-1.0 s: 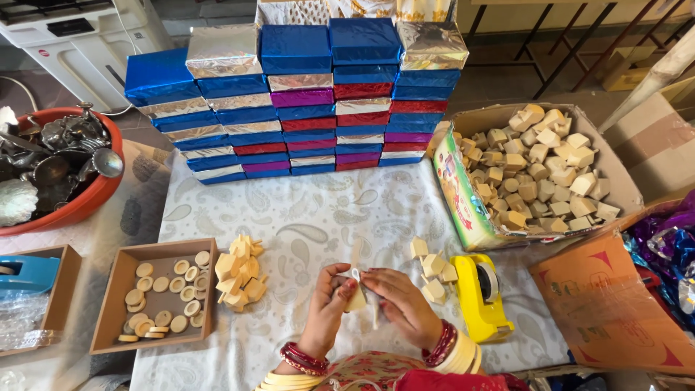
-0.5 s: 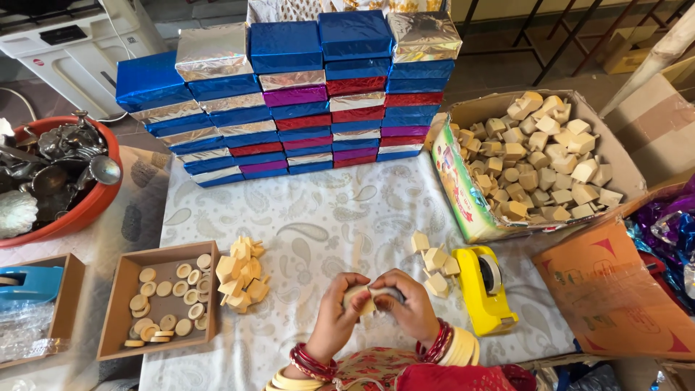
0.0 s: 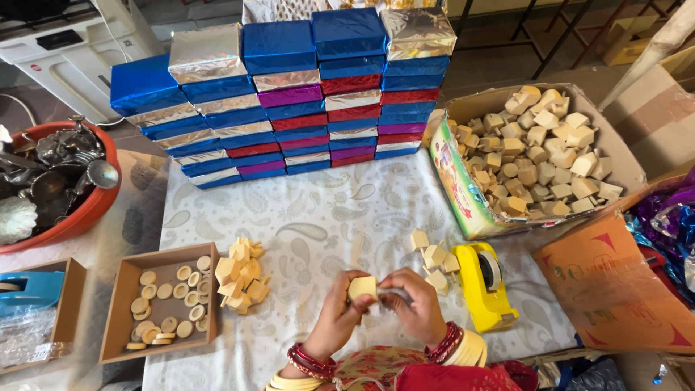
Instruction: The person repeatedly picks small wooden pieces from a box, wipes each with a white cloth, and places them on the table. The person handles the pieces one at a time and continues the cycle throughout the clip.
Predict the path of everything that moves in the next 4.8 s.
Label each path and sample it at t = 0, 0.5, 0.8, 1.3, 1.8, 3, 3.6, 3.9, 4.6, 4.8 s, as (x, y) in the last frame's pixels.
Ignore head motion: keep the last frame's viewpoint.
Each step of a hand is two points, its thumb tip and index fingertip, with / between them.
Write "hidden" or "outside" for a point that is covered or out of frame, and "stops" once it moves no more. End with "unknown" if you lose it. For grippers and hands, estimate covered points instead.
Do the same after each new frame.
white cloth: (393, 293) (395, 293) (398, 293) (401, 297) (399, 294) (402, 276) (389, 286) (385, 283) (376, 275) (376, 275)
left hand: (369, 297)/(368, 283) (370, 299)/(367, 283) (375, 301)/(366, 276) (371, 299)/(369, 281) (379, 309)/(368, 284) (364, 287)/(362, 262) (353, 283)/(350, 262) (344, 278)/(365, 266) (348, 274)/(362, 264) (359, 280)/(364, 264)
right hand: (383, 295)/(382, 288) (387, 297)/(387, 290) (390, 296)/(392, 288) (393, 298)/(393, 290) (389, 297)/(389, 287) (394, 277)/(394, 264) (383, 292)/(382, 280) (365, 305)/(362, 273) (371, 299)/(375, 267) (363, 308)/(368, 275)

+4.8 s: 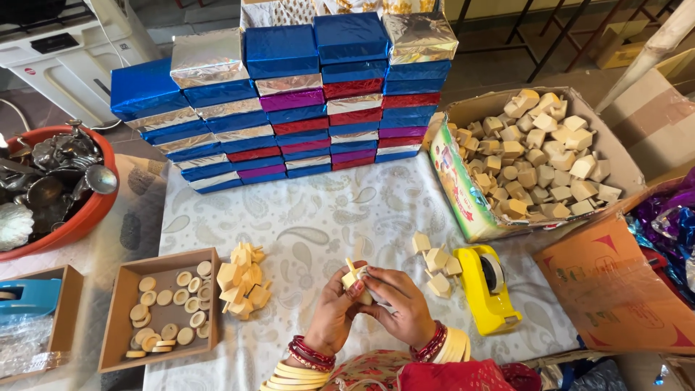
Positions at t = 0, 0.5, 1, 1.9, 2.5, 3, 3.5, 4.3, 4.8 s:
small wooden spinning top: (357, 286) (361, 290) (362, 283) (366, 285) (369, 287) (357, 275) (360, 278) (359, 289) (252, 280)
white cloth: (374, 277) (374, 279) (375, 301) (377, 313) (376, 279) (402, 285) (377, 281) (385, 303) (388, 314)
left hand: (357, 283)/(362, 266) (353, 288)/(359, 264) (353, 282)/(357, 266) (356, 283)/(363, 263) (364, 283)/(366, 265) (342, 268)/(352, 261) (351, 276)/(355, 263) (363, 303)/(353, 259) (265, 284)/(246, 266)
right hand: (362, 311)/(366, 277) (369, 308)/(371, 272) (367, 316)/(373, 306) (370, 311)/(374, 275) (368, 307)/(371, 267) (383, 286)/(390, 275) (379, 286)/(377, 279) (371, 297)/(370, 288) (380, 312)/(379, 302)

